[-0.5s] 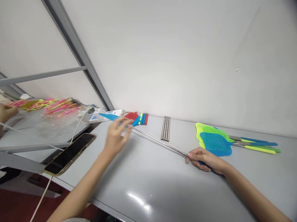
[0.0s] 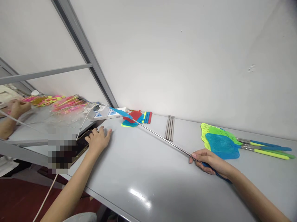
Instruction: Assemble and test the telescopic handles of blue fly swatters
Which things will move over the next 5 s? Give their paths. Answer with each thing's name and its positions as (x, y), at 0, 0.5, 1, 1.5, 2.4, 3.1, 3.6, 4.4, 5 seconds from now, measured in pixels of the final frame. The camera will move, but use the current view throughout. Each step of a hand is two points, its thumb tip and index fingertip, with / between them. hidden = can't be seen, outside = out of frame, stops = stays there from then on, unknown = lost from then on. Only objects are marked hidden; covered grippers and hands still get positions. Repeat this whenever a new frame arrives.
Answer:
blue telescopic fly swatter: (161, 138) (163, 139) (165, 137) (148, 140) (143, 133) (141, 130) (137, 133) (141, 135) (140, 134)
left hand: (113, 131)/(105, 129) (84, 122)/(83, 125) (179, 158)/(178, 154) (180, 145)/(182, 154) (188, 152)/(185, 161) (185, 145)/(178, 160) (189, 152)/(180, 162) (189, 149)/(183, 165) (188, 148)/(185, 166)
right hand: (192, 154)/(191, 164) (192, 154)/(191, 164) (192, 153)/(191, 162) (192, 162)/(188, 167) (193, 159)/(188, 159) (193, 157)/(188, 158) (193, 160)/(191, 163) (188, 155)/(187, 166) (189, 156)/(190, 167)

